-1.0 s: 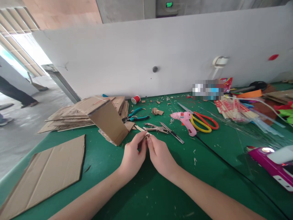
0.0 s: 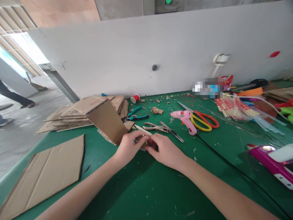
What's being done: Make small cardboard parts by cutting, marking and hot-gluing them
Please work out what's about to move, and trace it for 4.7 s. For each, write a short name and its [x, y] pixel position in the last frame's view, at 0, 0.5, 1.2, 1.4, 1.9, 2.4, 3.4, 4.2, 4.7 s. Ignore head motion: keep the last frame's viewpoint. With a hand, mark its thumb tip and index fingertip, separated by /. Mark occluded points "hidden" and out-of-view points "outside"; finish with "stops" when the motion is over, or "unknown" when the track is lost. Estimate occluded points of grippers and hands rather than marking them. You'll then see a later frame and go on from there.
small cardboard piece with hole: [144, 147] [148, 148] [148, 137] [149, 136] [145, 133] [145, 133] [143, 132] stops
thin wooden stick: [147, 138] [152, 142] [153, 149] [152, 148] [150, 143] [149, 137] [150, 136] [159, 137] [159, 137]
metal utility knife: [173, 132] [173, 132] [173, 132] [173, 132] [173, 132] [173, 132] [173, 132] [166, 126] [168, 120]
left hand: [147, 136]/[148, 140] [147, 145]/[150, 148] [146, 140]/[147, 141] [146, 139]/[148, 138] [142, 136]/[142, 138] [141, 138]/[143, 138] [142, 134]/[144, 135] [145, 130]/[145, 131] [146, 132]/[146, 128]
right hand: [148, 146]/[146, 143] [152, 145]/[148, 143] [156, 140]/[152, 142] [155, 139]/[152, 137] [148, 139]/[151, 149] [148, 137]/[149, 145] [150, 139]/[150, 143] [171, 132]/[172, 133] [173, 127]/[172, 128]

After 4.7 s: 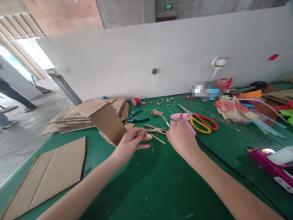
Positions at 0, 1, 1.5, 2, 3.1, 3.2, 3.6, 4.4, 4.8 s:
metal utility knife: [167, 122] [150, 136] stops
left hand: [146, 134]/[146, 131] [140, 136]/[142, 128] [138, 135]/[143, 129] [138, 136]/[143, 130] [139, 135]/[143, 128] [139, 136]/[143, 129] [140, 135]/[143, 128] [139, 134]/[143, 128] [136, 133]/[139, 127]
right hand: [172, 129]/[172, 130] [159, 141]/[158, 144] [155, 139]/[156, 144] [162, 143]/[154, 141] [154, 141]/[150, 142] [154, 140]/[151, 146] [155, 142]/[150, 143] [153, 142]/[150, 147] [152, 139]/[150, 143]

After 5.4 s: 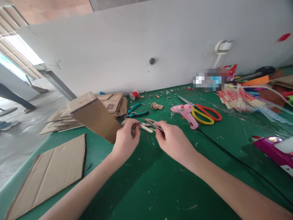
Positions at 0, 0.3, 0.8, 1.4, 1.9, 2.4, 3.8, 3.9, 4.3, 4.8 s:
small cardboard piece with hole: [136, 125] [136, 127] [138, 130] [144, 136] [147, 133] [148, 136] [133, 125] [134, 125] [139, 127] [139, 128]
thin wooden stick: hidden [155, 132] [155, 132] hidden hidden hidden [154, 132] [154, 130] [147, 130] [148, 130]
metal utility knife: [154, 126] [162, 116] [173, 122] stops
left hand: [137, 127]/[138, 122] [139, 131]/[140, 125] [141, 132]/[144, 133] [142, 137]/[145, 132] [141, 142]/[147, 139] [141, 142]/[151, 139] [139, 124]/[138, 123] [138, 125]/[136, 123] [143, 127]/[145, 124] [144, 128]/[146, 126]
right hand: [159, 130]/[156, 130] [173, 122]/[168, 119] [160, 127]/[154, 121] [152, 137]/[148, 137] [153, 140]/[146, 139] [156, 141]/[152, 145] [160, 132]/[161, 134] [161, 130]/[161, 131] [156, 133]/[154, 136] [156, 134]/[156, 137]

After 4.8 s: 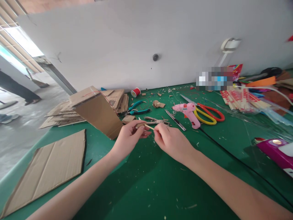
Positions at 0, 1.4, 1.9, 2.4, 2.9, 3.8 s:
small cardboard piece with hole: [140, 125] [147, 134] stops
thin wooden stick: [150, 127] [148, 134] stops
left hand: [146, 125]/[147, 123] [145, 137]/[148, 131] [146, 136]/[148, 128] [144, 135]/[144, 133] [144, 136]/[144, 134] [141, 133]/[142, 133]
right hand: [158, 132]/[157, 135] [152, 136]/[150, 141] [151, 132]/[152, 140] [150, 130]/[152, 139] [151, 134]/[152, 141] [153, 140]/[149, 144]

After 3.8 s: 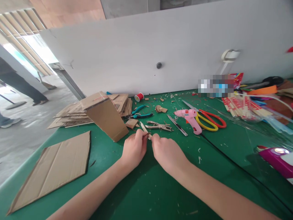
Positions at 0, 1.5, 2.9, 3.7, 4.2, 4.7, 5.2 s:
small cardboard piece with hole: [148, 136] [152, 141] [153, 143] [152, 144] [157, 154] [156, 154] [147, 141]
thin wooden stick: [151, 137] [158, 147] [157, 148] [156, 149] [164, 145] stops
left hand: [145, 136]/[146, 136] [151, 144]/[153, 141] [153, 145]/[152, 144] [152, 146]/[151, 148] [159, 160]/[155, 158] [150, 147]/[154, 144] [151, 145]/[147, 141]
right hand: [156, 144]/[152, 147] [158, 144]/[156, 146] [159, 145]/[157, 146] [159, 145]/[156, 146] [173, 132]/[172, 131] [187, 119]/[197, 109] [188, 119]/[190, 116]

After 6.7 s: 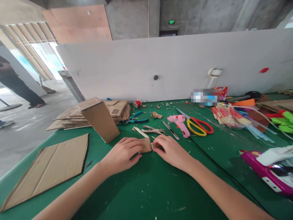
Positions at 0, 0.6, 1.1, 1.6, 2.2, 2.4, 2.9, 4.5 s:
small cardboard piece with hole: [152, 147] [150, 153] [150, 153] [149, 153] [148, 153] [148, 152] [148, 152] hidden
left hand: [139, 153]/[145, 151] [144, 157]/[147, 147] [146, 156]/[149, 156] [147, 156]/[149, 157] [145, 154]/[148, 156] [143, 153]/[148, 154] [143, 153]/[149, 155] unknown
right hand: [155, 147]/[155, 149] [153, 156]/[149, 157] [154, 155]/[152, 157] [156, 153]/[151, 157] [154, 154]/[151, 158] [152, 154]/[148, 158] [153, 154]/[147, 157] [140, 129]/[140, 128]

